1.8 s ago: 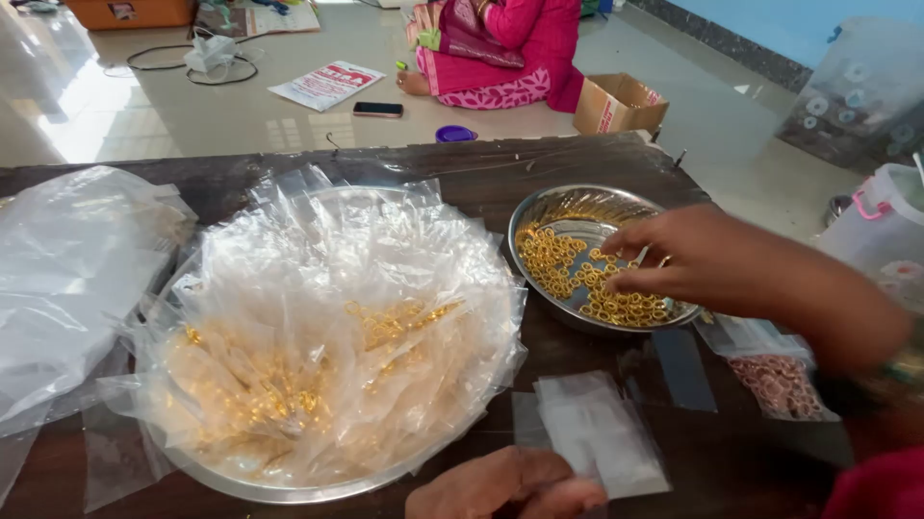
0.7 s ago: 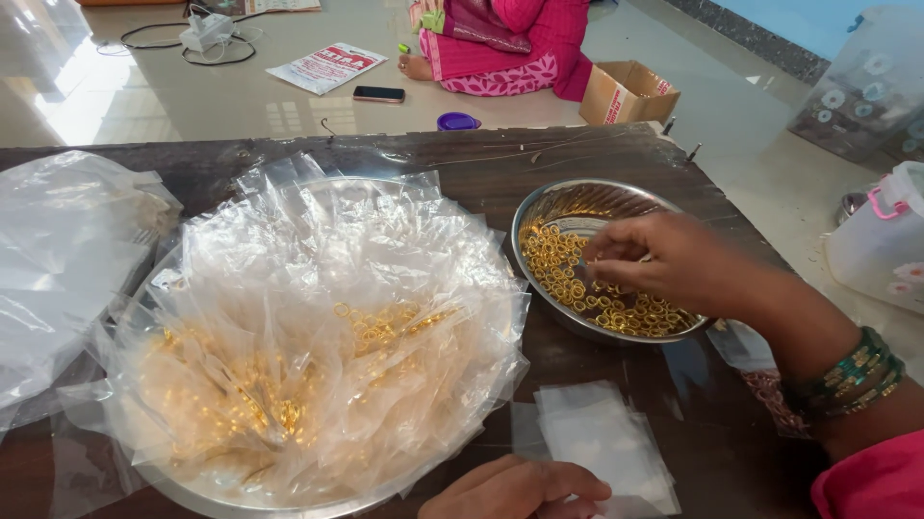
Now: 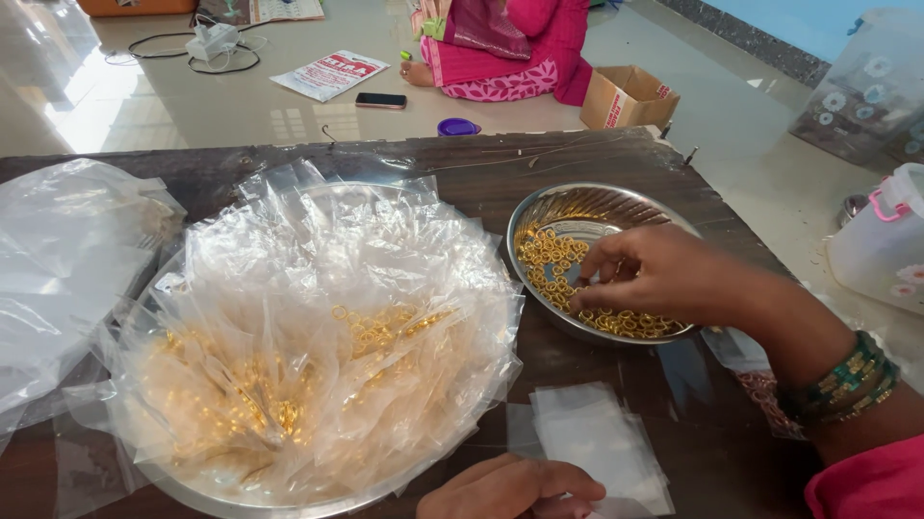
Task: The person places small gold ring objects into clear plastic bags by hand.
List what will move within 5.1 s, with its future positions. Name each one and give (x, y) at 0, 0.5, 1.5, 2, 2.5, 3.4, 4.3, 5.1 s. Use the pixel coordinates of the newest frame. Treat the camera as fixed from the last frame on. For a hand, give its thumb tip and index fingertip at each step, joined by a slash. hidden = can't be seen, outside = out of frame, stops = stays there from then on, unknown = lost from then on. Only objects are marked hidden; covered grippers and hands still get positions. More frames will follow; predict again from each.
small bunch of gold rings: (589, 288) (594, 293) (650, 220) (639, 230) (613, 225) (615, 224) (609, 226) (605, 230)
small clear plastic bag: (606, 507) (607, 510) (593, 508) (598, 503) (590, 494) (553, 472) (555, 492) (555, 470)
left hand: (586, 503)/(586, 486) (577, 505)/(584, 488) (576, 506)/(579, 486) (581, 497)/(579, 480) (572, 487)/(575, 471) (556, 485)/(515, 501) (559, 478)/(534, 481) (555, 473)/(543, 464)
right hand: (575, 305)/(582, 279) (591, 313)/(594, 303) (632, 198)/(633, 198) (632, 208)/(617, 205) (638, 221)/(608, 201) (636, 218)/(609, 198) (625, 218)/(603, 204) (622, 207)/(602, 205)

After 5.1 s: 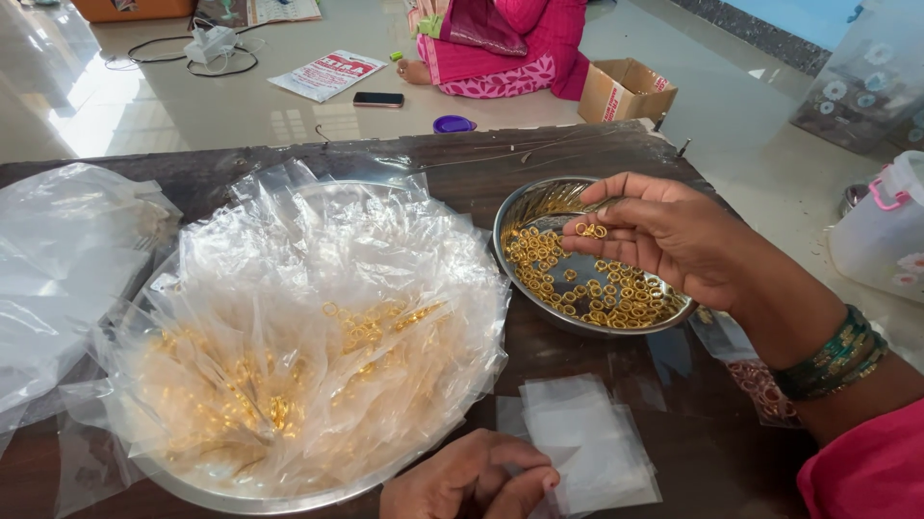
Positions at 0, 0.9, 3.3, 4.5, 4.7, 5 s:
small clear plastic bag: (541, 473) (542, 474) (576, 500) stops
left hand: (541, 476)/(530, 467) (543, 476)/(533, 466) (569, 505)/(564, 505) (570, 492)/(557, 483) stops
right hand: (607, 206)/(587, 203) (592, 221)/(579, 205) (610, 212)/(588, 209) (602, 215)/(582, 212) stops

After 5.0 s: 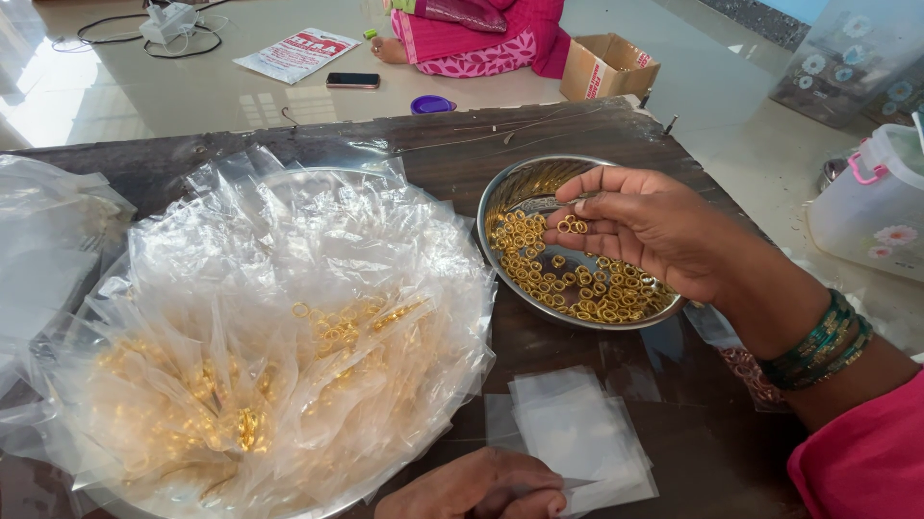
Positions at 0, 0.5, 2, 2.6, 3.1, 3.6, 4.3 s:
small bunch of gold rings: (572, 225) hidden (570, 261) (576, 245) (581, 232) stops
right hand: (584, 201)/(564, 200) (569, 233)/(566, 220) (558, 281)/(552, 266) (568, 237)/(559, 235) (586, 197)/(566, 215) (579, 205)/(557, 213) (578, 209)/(554, 214)

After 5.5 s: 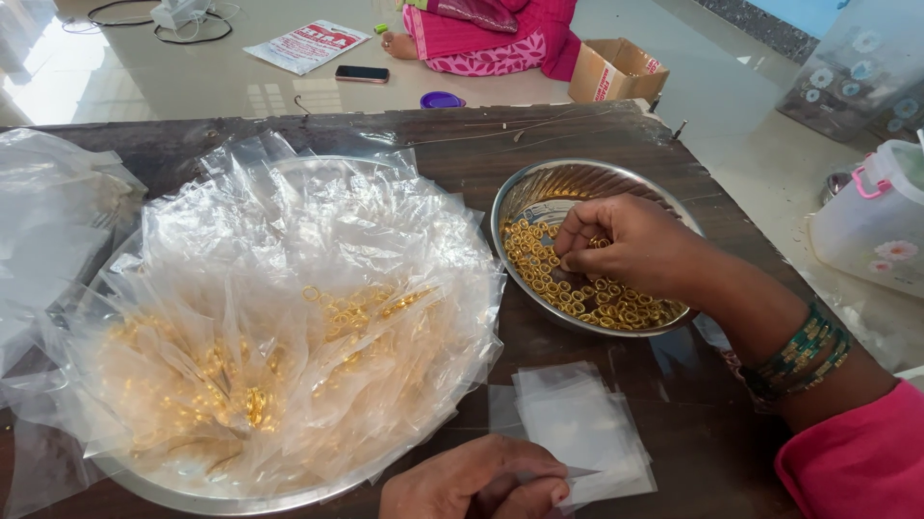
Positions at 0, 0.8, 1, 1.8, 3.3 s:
small bunch of gold rings: (596, 242) (597, 236) (604, 255) (653, 388) (521, 463)
small clear plastic bag: (564, 482) (561, 488) (548, 477) (538, 476) (521, 480)
left hand: (558, 486)/(556, 470) (562, 486)/(539, 492) (556, 483)/(543, 484) (554, 465)/(530, 473) (574, 512)/(544, 447)
right hand: (571, 261)/(563, 259) (590, 214)/(575, 218) (597, 239)/(582, 243) (634, 443)/(600, 432) (545, 468)/(533, 474)

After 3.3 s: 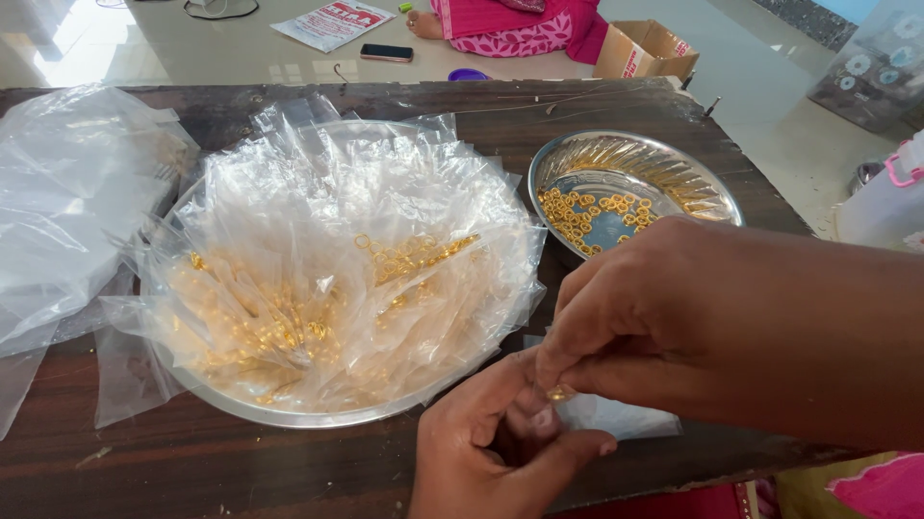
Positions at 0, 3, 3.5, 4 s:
small bunch of gold rings: (557, 392) (644, 243) hidden hidden
small clear plastic bag: (552, 418) (666, 261) hidden hidden
right hand: (582, 394)/(568, 403) (675, 221)/(681, 242) unknown

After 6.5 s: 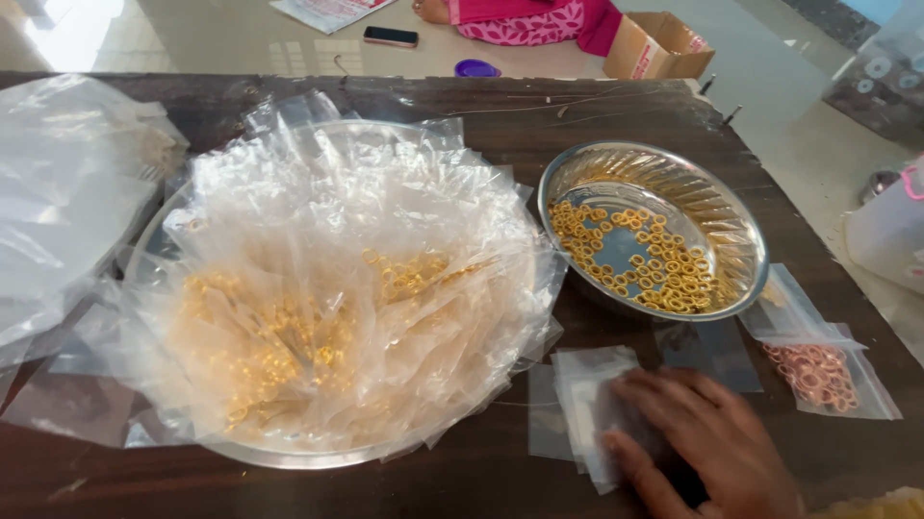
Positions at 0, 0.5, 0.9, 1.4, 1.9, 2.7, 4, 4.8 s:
small clear plastic bag: (595, 404) (607, 403) (614, 410) (647, 389) (646, 382) (683, 377) (706, 450) (668, 412)
right hand: (623, 446)/(625, 396) (639, 435)/(628, 393) (654, 434)/(648, 398) (658, 436)/(677, 394) (650, 416)/(647, 380) (671, 419)/(725, 311) (660, 455)/(644, 424) (680, 229)/(675, 195)

